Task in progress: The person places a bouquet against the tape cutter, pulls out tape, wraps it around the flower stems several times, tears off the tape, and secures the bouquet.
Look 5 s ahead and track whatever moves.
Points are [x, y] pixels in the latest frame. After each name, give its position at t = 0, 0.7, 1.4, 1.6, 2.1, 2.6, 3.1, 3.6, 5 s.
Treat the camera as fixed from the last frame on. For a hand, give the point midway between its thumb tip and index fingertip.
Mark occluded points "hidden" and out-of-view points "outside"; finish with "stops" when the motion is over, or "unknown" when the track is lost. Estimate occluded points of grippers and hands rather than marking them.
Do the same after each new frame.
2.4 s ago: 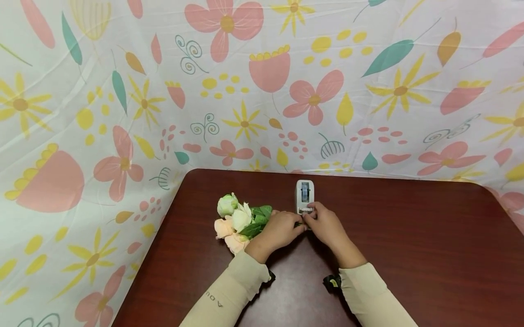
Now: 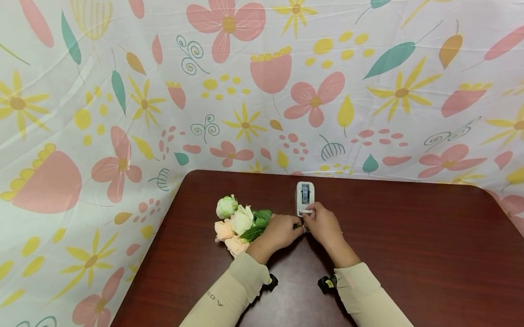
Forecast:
bouquet of roses: [255, 223] [255, 225] [251, 227] [248, 226] [240, 215] [248, 187] [259, 164] [252, 157] [265, 146]
left hand: [312, 229] [313, 231] [312, 232] [309, 230] [301, 223] [304, 200] [316, 210] [301, 193] [303, 197]
right hand: [315, 212] [314, 213] [315, 216] [310, 225] [308, 230] [312, 216] [316, 203] [306, 206] [309, 226]

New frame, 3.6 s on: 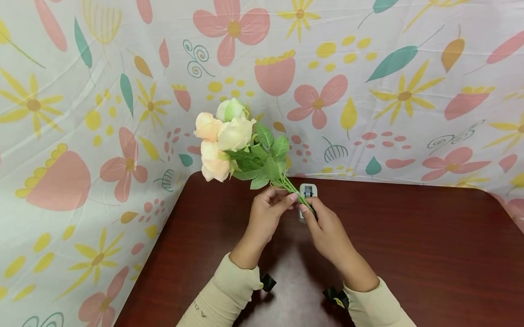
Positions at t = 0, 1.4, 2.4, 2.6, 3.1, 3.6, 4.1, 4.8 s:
bouquet of roses: [255, 158] [269, 147] [270, 141] stops
right hand: [309, 208] [311, 227] [305, 217] [306, 217] [306, 215] [306, 217] [309, 221] [302, 213]

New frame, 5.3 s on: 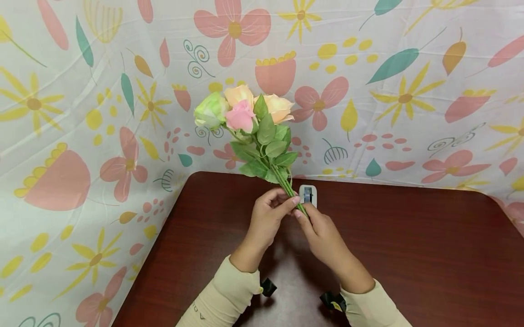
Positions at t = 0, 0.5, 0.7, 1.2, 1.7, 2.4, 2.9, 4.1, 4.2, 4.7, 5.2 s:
bouquet of roses: [262, 145] [260, 144] [260, 146] [259, 150] [254, 156] [250, 156] [255, 147] [330, 163] [332, 164] [357, 165] [370, 172]
left hand: [306, 196] [306, 198] [306, 198] [304, 195] [303, 193] [298, 193] [302, 197] [322, 223] [322, 221] [322, 227] [325, 226]
right hand: [303, 213] [307, 214] [308, 215] [306, 215] [304, 212] [304, 209] [305, 210] [335, 190] [339, 189] [354, 183] [359, 181]

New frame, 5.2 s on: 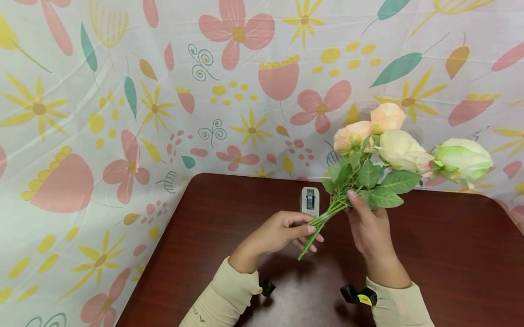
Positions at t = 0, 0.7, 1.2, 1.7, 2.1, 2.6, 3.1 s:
bouquet of roses: [373, 175] [382, 197] [373, 209] [365, 214] [359, 214] [354, 215] [353, 215]
left hand: [328, 228] [337, 238] [333, 248] [330, 253] [328, 255] stops
right hand: [362, 184] [368, 199] [359, 219] [356, 225] [353, 230] [352, 238] [352, 239]

